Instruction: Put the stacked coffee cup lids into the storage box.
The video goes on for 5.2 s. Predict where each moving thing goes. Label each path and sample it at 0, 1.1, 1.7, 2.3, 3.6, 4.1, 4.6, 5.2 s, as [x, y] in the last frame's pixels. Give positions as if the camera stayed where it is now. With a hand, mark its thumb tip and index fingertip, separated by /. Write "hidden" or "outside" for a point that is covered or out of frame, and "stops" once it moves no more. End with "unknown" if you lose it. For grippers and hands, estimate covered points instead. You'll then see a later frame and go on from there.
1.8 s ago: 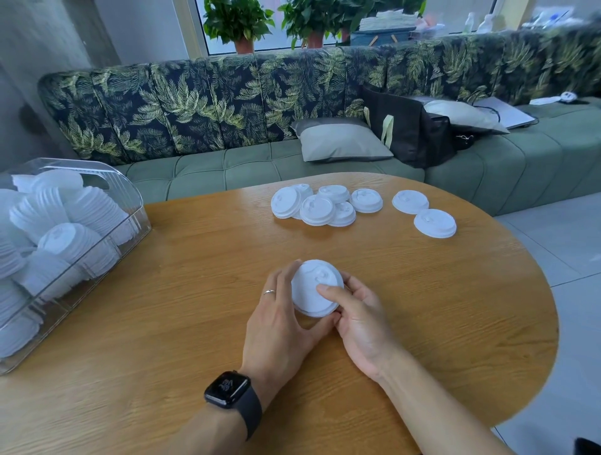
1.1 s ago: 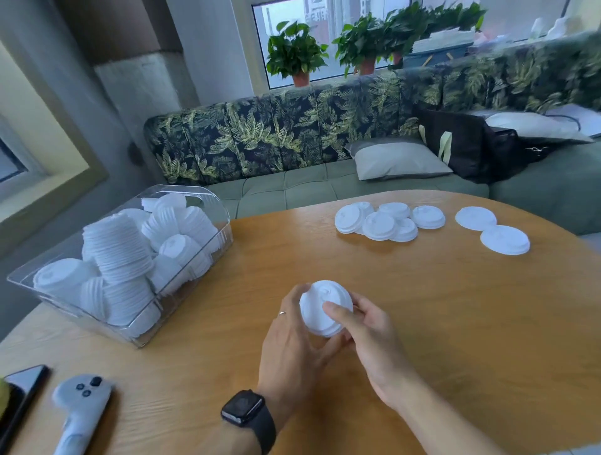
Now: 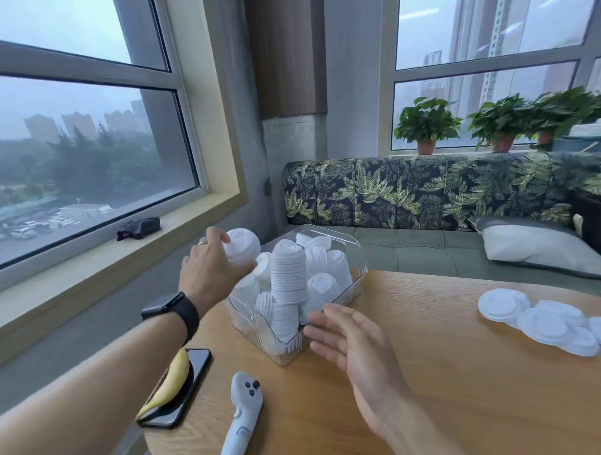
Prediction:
stack of white cup lids: [240, 246] [248, 281] [274, 285] hidden hidden hidden hidden hidden
white cup lid: [498, 304] [498, 304] [498, 304] [498, 304] [491, 325] [489, 377] [514, 389] [551, 409]
white cup lid: [543, 325] [543, 325] [543, 325] [543, 325] [557, 348] [576, 414] [594, 435] [590, 430]
left hand: [256, 262]/[229, 244] [249, 274]/[237, 269] [435, 350]/[413, 375] [529, 379]/[523, 362] [516, 337]/[482, 307] [513, 403]/[474, 345] [534, 426]/[495, 352] [575, 454]/[536, 376]
right hand: [328, 311]/[319, 312] [329, 334]/[323, 328] [436, 371]/[429, 368] [598, 407]/[592, 395] [535, 355]/[577, 326] [543, 415]/[589, 388] outside outside/[597, 409]

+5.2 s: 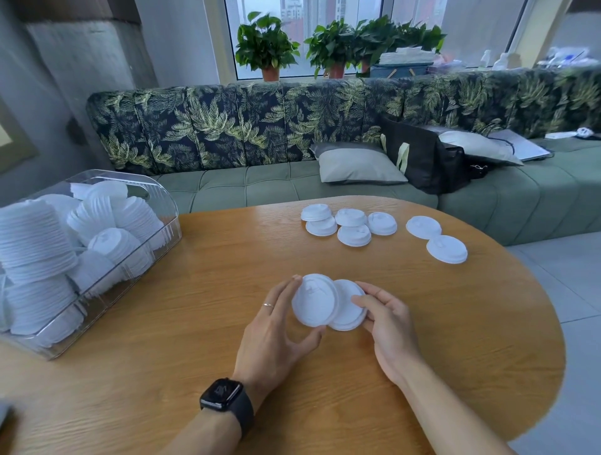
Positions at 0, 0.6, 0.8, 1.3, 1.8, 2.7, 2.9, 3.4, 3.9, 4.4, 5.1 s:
white cup lid: [315, 300] [330, 313] [329, 313] [330, 312] [342, 304] [349, 246] [351, 248] [350, 286] [338, 325] [336, 335] [336, 299]
white cup lid: [316, 212] [316, 212] [316, 212] [316, 212] [316, 212] [318, 212] [316, 213] [292, 264] [296, 296] [316, 304] [302, 289]
left hand: [325, 332]/[303, 276] [332, 344]/[321, 287] [332, 344]/[321, 288] [337, 342]/[324, 285] [335, 327]/[314, 276] [327, 213]/[313, 196] [327, 216]/[310, 202] [307, 272]/[286, 251] [313, 319]/[291, 278] [327, 331]/[307, 288] [314, 316]/[288, 277]
right hand: [354, 298]/[352, 286] [337, 291]/[331, 288] [328, 301]/[329, 287] [330, 298]/[329, 285] [343, 291]/[350, 280] [351, 236]/[358, 229] [352, 237]/[360, 231] [354, 271]/[357, 263] [337, 306]/[333, 298] [333, 288]/[318, 297] [355, 302]/[350, 285]

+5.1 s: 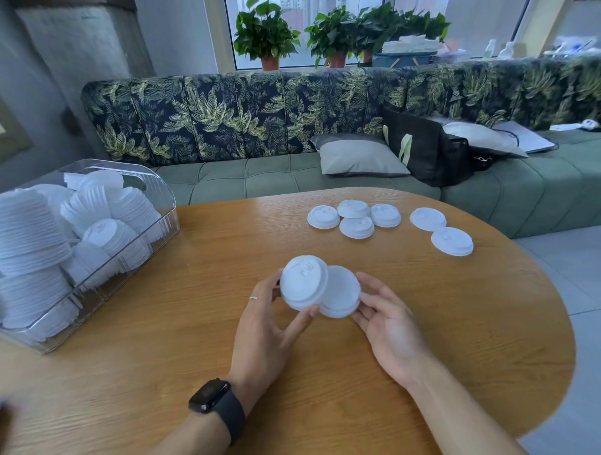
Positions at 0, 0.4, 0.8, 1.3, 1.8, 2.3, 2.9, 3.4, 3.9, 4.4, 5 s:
white cup lid: [304, 281] [293, 274] [325, 291] [328, 300] [331, 300] [365, 259] [360, 255] [352, 283] hidden hidden hidden
white cup lid: [323, 217] [323, 217] [323, 217] [323, 217] [323, 217] [323, 217] [322, 215] [318, 252] [340, 308] [344, 309] [348, 312]
left hand: [317, 309]/[289, 269] [304, 300]/[275, 263] [329, 316]/[301, 272] [334, 333]/[309, 276] [336, 330]/[307, 272] [312, 240]/[303, 231] [332, 224]/[315, 206] [318, 257]/[310, 250] [357, 333]/[334, 288] [360, 331]/[325, 272] [358, 325]/[328, 278]
right hand: [359, 295]/[354, 277] [356, 300]/[351, 278] [346, 306]/[340, 288] [335, 299]/[325, 285] [338, 294]/[341, 279] [377, 253]/[373, 248] [373, 250]/[368, 244] [365, 262]/[357, 263] [363, 285]/[341, 292] [348, 297]/[345, 284] [358, 289]/[350, 286]

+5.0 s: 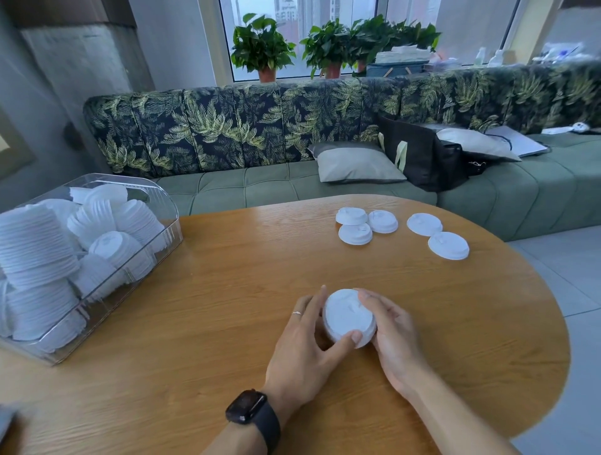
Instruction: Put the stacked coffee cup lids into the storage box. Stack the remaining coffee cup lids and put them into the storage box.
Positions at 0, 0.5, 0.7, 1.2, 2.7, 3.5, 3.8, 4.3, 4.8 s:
white cup lid: [348, 317] [334, 319] [337, 317] [302, 326] hidden hidden hidden hidden hidden
left hand: [359, 329]/[329, 284] [314, 301]/[318, 299] [326, 306]/[319, 292] [318, 359]/[293, 318] [22, 229]/[8, 214] [187, 248]/[176, 279] [302, 300]/[306, 302] [337, 241]/[330, 237] [362, 214]/[344, 200]
right hand: [357, 294]/[350, 292] [347, 297]/[345, 299] [351, 297]/[348, 298] [310, 311]/[310, 302] [218, 310]/[206, 309] [272, 291]/[264, 286] [350, 289]/[346, 286] [375, 255]/[376, 245] [347, 233]/[368, 215]

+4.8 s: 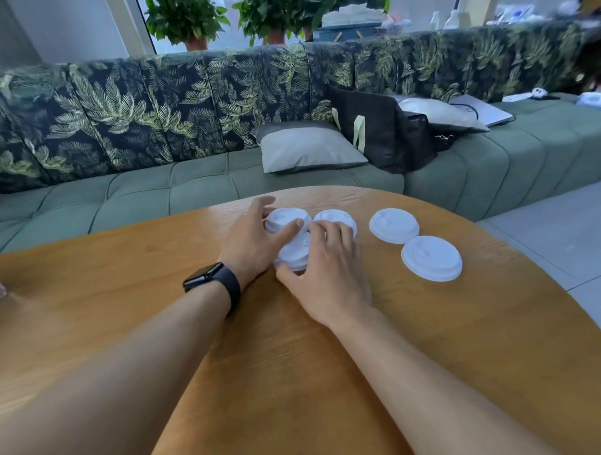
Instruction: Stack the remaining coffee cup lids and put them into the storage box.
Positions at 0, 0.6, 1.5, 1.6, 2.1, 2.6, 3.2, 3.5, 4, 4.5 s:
white cup lid: [286, 221] [221, 264] [194, 397] [195, 400] [217, 409] [205, 365] [234, 384] [229, 388] stops
white cup lid: [294, 251] [292, 280] [264, 418] [270, 407] [270, 415] [260, 369] hidden hidden hidden hidden
left hand: [301, 221]/[275, 199] [223, 263]/[209, 246] [224, 432]/[163, 329] [208, 427]/[163, 334] [179, 390]/[190, 382] [160, 374]/[177, 371] [186, 385]/[190, 392] [222, 429]/[181, 359] outside/[189, 343] [251, 452]/[186, 343]
right hand: [277, 256]/[309, 221] [270, 306]/[293, 249] [249, 372]/[250, 362] [254, 375]/[257, 356] [238, 400]/[262, 343] [269, 372]/[255, 344] [247, 365]/[231, 349] [237, 377]/[236, 354] [269, 355]/[236, 357] [264, 356]/[241, 356]

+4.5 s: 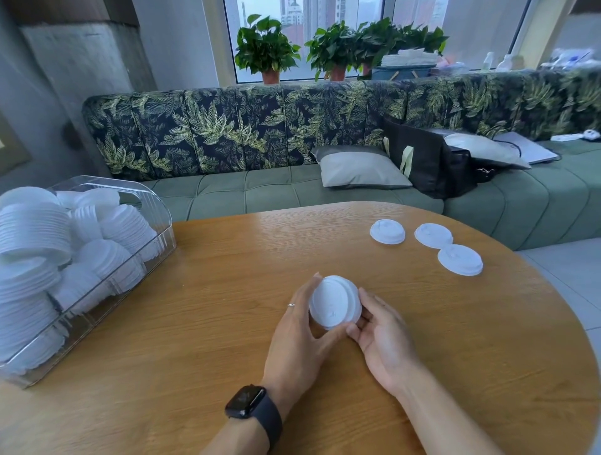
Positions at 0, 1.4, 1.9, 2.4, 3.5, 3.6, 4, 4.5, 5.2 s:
white cup lid: [334, 302] [340, 299] [342, 277] [339, 268] [324, 305] [327, 305] [321, 304] [330, 311] [349, 322]
white cup lid: [387, 231] [387, 231] [387, 231] [376, 233] [368, 306] [361, 306] [346, 301] hidden hidden
left hand: [354, 326]/[321, 273] [363, 321]/[327, 277] [361, 294]/[330, 263] [356, 285]/[327, 254] [350, 327]/[311, 278] [352, 331]/[311, 275] [350, 325]/[307, 280] [356, 332]/[312, 287] [330, 310]/[334, 311]
right hand: [356, 289]/[339, 291] [368, 295]/[370, 281] [383, 251]/[389, 233] [366, 237]/[389, 218] [374, 291]/[374, 293] [371, 291]/[365, 297] [353, 318]/[344, 311] [332, 319]/[333, 304] [362, 311]/[353, 297]

